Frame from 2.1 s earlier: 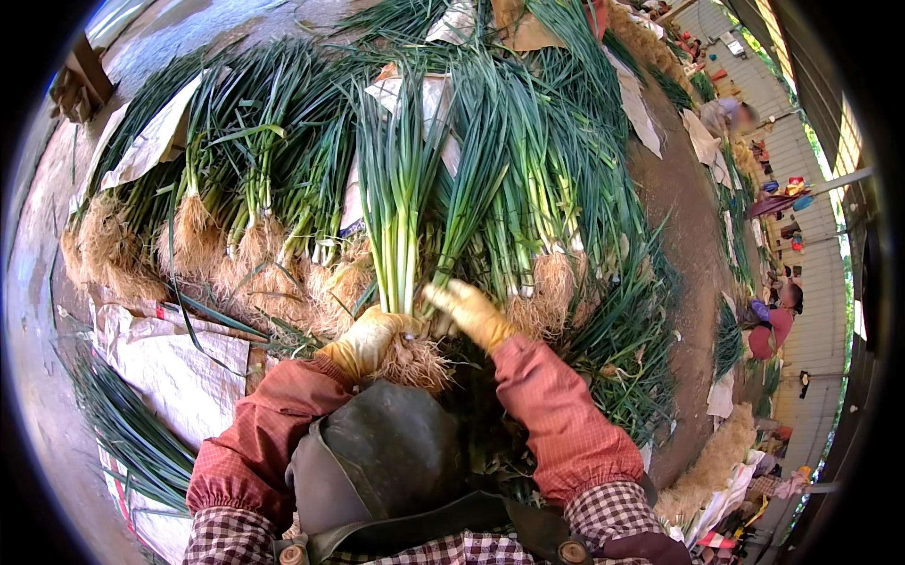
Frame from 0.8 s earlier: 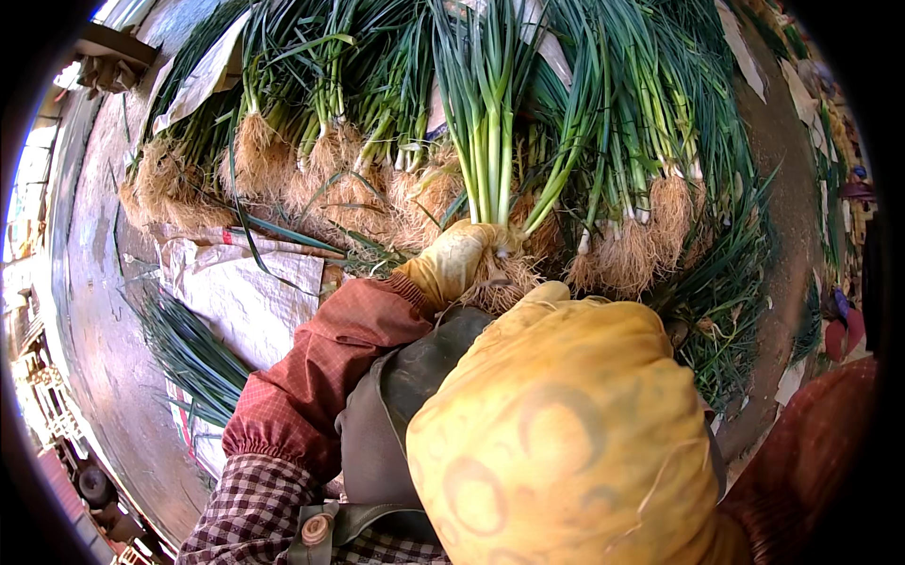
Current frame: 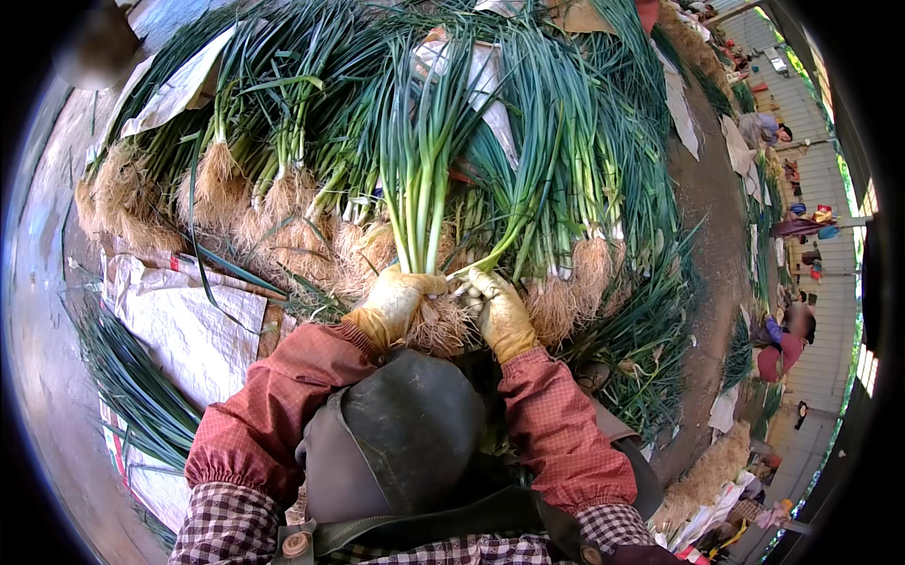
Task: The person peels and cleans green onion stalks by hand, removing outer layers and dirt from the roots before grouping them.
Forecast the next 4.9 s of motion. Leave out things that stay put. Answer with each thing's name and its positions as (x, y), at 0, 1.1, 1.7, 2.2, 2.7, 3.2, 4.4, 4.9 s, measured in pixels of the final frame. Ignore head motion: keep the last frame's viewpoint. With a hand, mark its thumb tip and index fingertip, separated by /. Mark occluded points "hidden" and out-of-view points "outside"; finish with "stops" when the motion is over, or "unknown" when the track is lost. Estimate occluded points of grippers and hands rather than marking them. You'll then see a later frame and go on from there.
bunch of thick green onions: (420, 184) (427, 175) (374, 180) (417, 183) (419, 181) (421, 181) (443, 191) (473, 197)
left hand: (444, 282)/(443, 280) (448, 284)/(456, 285) (399, 262)/(405, 252) (430, 290)/(435, 283) (441, 294)/(444, 293) (447, 289)/(456, 291) (448, 286)/(454, 294) (463, 332)/(485, 314)
right hand: (476, 271)/(469, 268) (524, 307)/(535, 288) (580, 260)/(574, 261) (461, 229)/(465, 236) (487, 236)/(485, 248) (534, 231)/(529, 217) (470, 303)/(463, 298) (522, 232)/(497, 226)

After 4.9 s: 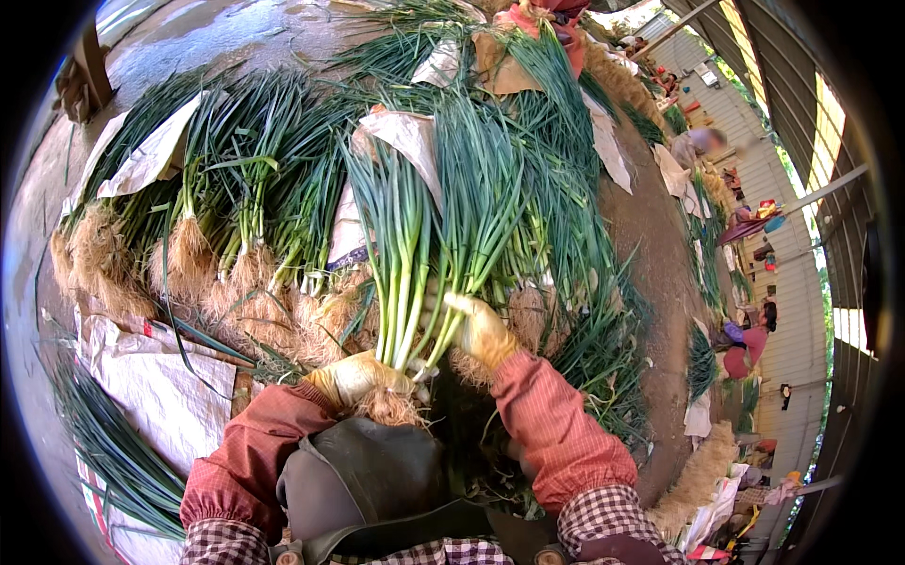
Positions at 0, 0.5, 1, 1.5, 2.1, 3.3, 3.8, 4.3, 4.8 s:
bunch of thick green onions: (406, 266) (403, 259) (394, 261) (409, 257) (368, 254) (519, 452) (651, 431) (665, 352) (651, 356)
left hand: (409, 383)/(427, 366) (387, 379)/(404, 363) (387, 384)/(400, 354) (363, 387)/(389, 365) (341, 355)/(380, 338) (445, 561)/(496, 452) (587, 520)/(580, 494) (477, 470)/(463, 487) (605, 369)/(611, 361)
right hand: (452, 291)/(431, 289) (684, 224)/(683, 218) (520, 274)/(521, 256) (555, 199)/(541, 210) (456, 328)/(476, 287) (580, 429)/(550, 404) (680, 400)/(667, 372) (678, 336)/(674, 330) (628, 315)/(625, 312)

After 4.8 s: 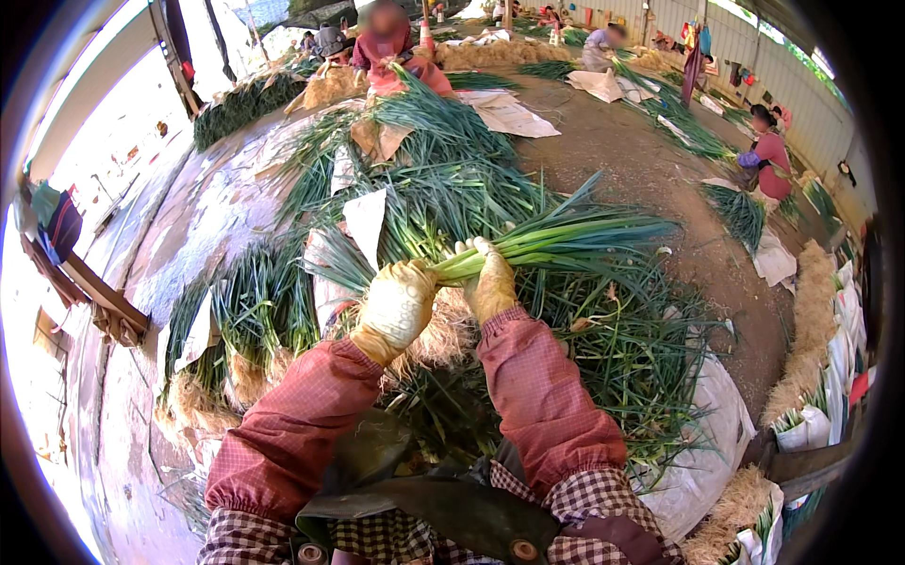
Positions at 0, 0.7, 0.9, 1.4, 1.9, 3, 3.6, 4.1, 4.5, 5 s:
bunch of thick green onions: (512, 250) (446, 274) (407, 282) (369, 333) (257, 364) outside (279, 548) (213, 478) stops
left hand: (434, 287)/(428, 279) (397, 338)/(384, 302) (409, 367)/(410, 354) (364, 412)/(367, 403) (292, 433)/(298, 413) outside outside (297, 346)/(294, 336) (377, 340)/(379, 332) (366, 344)/(373, 340)
right hand: (478, 238)/(478, 237) (426, 272)/(424, 273) (404, 288)/(397, 299) (419, 313)/(423, 308) (416, 321)/(408, 327) (531, 284)/(517, 295) (423, 362)/(427, 359) (439, 322)/(451, 298) (433, 339)/(436, 325) (414, 317)/(423, 314)

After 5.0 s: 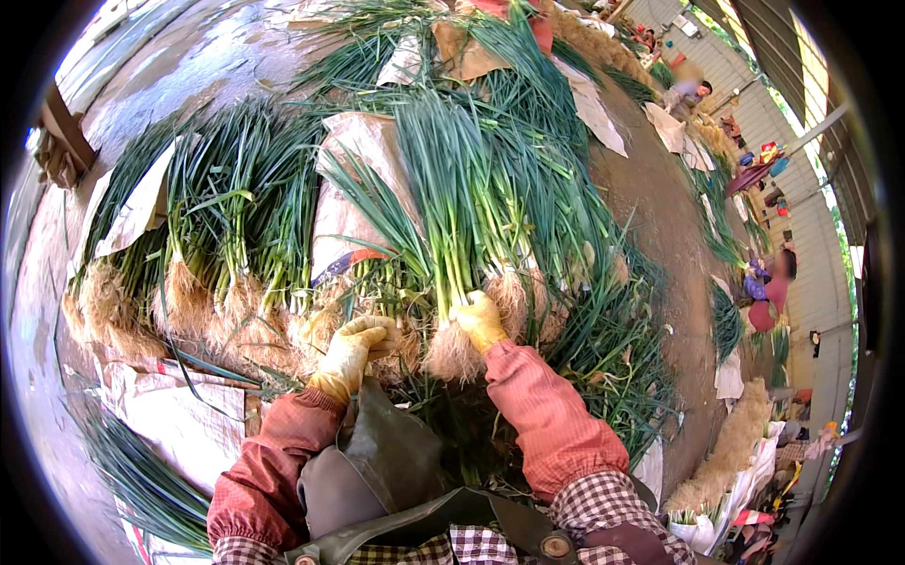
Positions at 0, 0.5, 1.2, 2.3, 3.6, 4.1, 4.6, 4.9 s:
bunch of slender green onions: (447, 237) (415, 238) (400, 241) (398, 249) (405, 256) (423, 265) stops
left hand: (382, 327)/(390, 323) (389, 330)/(392, 330) (391, 333)/(389, 329) (377, 342)/(372, 338) (389, 352)/(388, 343) (383, 359)/(399, 346) (405, 367)/(404, 349) (404, 358)/(410, 348)
right hand: (448, 307)/(457, 304) (423, 311)/(436, 301) (418, 313)/(415, 322) (464, 269)/(464, 267) (395, 306)/(398, 310) (414, 292)/(399, 293) (408, 308)/(409, 316) (423, 312)/(416, 318)

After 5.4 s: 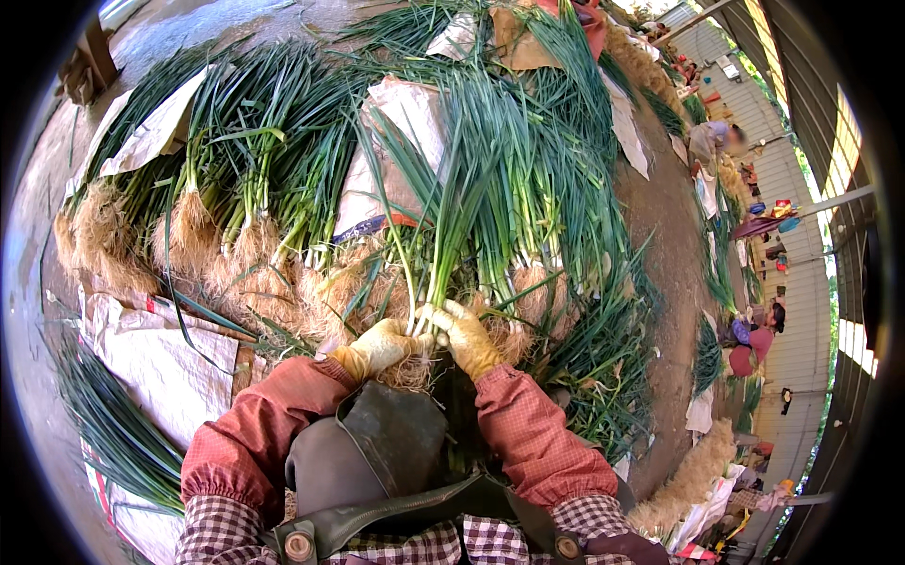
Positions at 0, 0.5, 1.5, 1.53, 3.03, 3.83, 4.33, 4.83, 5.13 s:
bunch of slender green onions: (445, 240) (429, 238) (417, 215) (421, 214) (446, 231) (433, 231) (452, 241) (438, 238) (437, 231)
left hand: (432, 342)/(435, 343) (417, 327)/(428, 330) (405, 301)/(406, 300) (407, 303)/(407, 304) (423, 332)/(429, 328) (411, 325)/(416, 302) (419, 334)/(430, 324) (419, 333)/(422, 307) (417, 337)/(421, 321)
right hand: (429, 305)/(421, 307) (435, 293)/(421, 296) (513, 333)/(515, 327) (525, 321)/(529, 315) (441, 281)/(454, 272) (421, 326)/(422, 316) (460, 301)/(447, 298) (429, 368)/(433, 366) (405, 321)/(416, 317)

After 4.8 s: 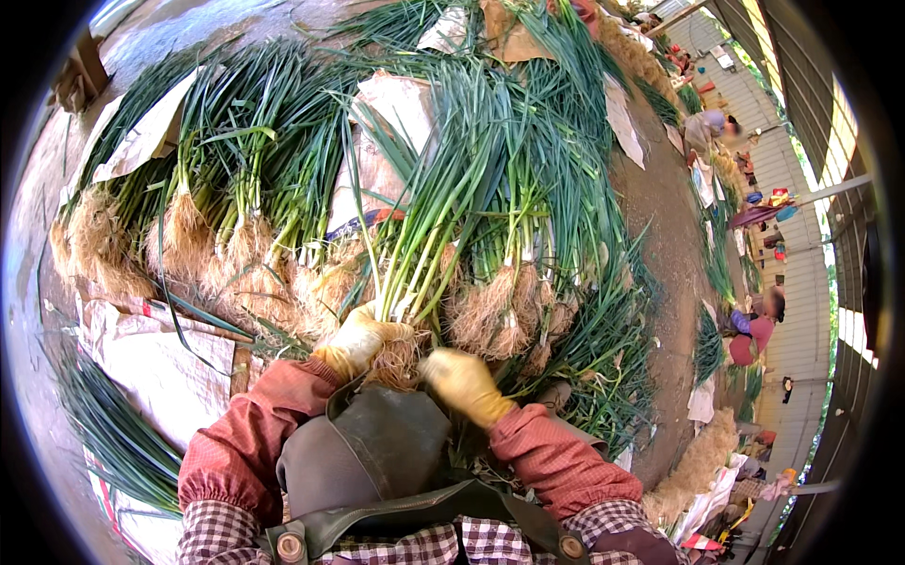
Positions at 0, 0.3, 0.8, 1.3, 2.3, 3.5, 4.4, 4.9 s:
bunch of slender green onions: (427, 233) (427, 226) (451, 247) (462, 247) (452, 250) (409, 227) (383, 211) (399, 228)
left hand: (411, 330)/(414, 304) (410, 334)/(413, 318) (428, 393)/(430, 382) (410, 377)/(406, 363) (399, 371)/(394, 352) (400, 314)/(409, 321) (396, 312)/(402, 295) (410, 332)/(407, 323)
right hand: (423, 365)/(427, 363) (397, 318)/(407, 314) (469, 208)/(467, 205) (602, 284)/(607, 280) (471, 282)/(475, 269) (431, 385)/(436, 381) (444, 249)/(450, 255) (438, 255)/(437, 267)

